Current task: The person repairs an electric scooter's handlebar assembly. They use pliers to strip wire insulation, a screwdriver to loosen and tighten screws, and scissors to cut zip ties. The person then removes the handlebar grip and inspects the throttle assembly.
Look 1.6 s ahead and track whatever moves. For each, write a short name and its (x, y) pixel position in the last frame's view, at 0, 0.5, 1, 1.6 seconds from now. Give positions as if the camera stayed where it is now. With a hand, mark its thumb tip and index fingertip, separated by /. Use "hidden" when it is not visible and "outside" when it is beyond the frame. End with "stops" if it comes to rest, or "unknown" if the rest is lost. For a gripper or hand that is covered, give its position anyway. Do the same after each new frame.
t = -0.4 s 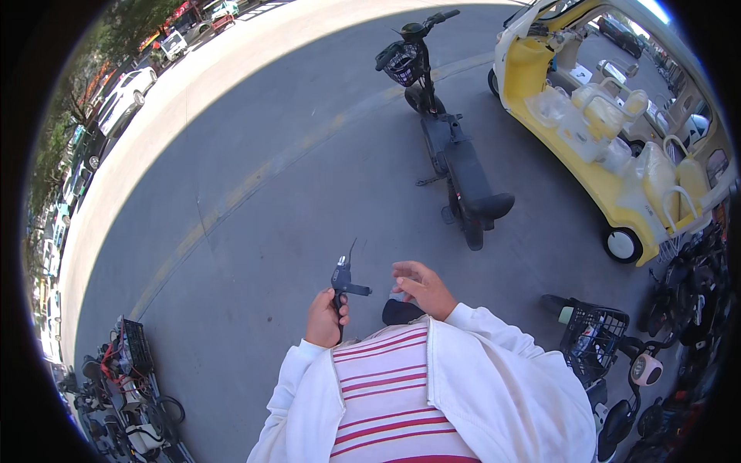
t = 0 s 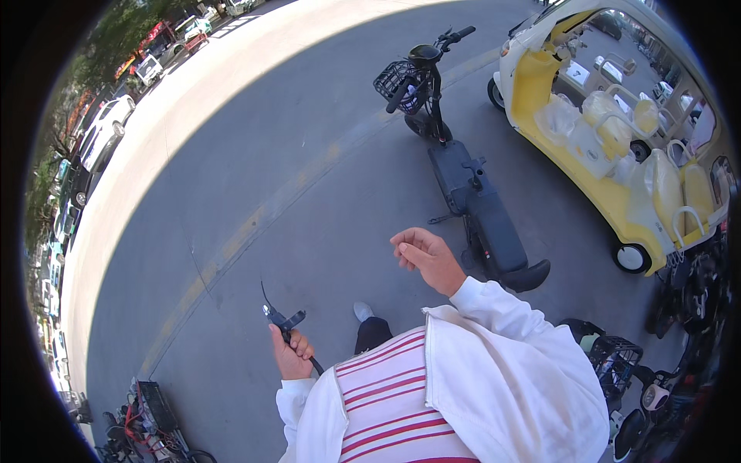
black brake lever with wire: (284, 325) (278, 157) (334, 88) (400, 85)
left hand: (267, 325)/(290, 329) (273, 149)/(285, 151) (340, 87)/(340, 88) (410, 79)/(410, 88)
right hand: (404, 244)/(395, 243) (378, 137)/(375, 138) (386, 104)/(391, 111) (391, 102)/(394, 108)

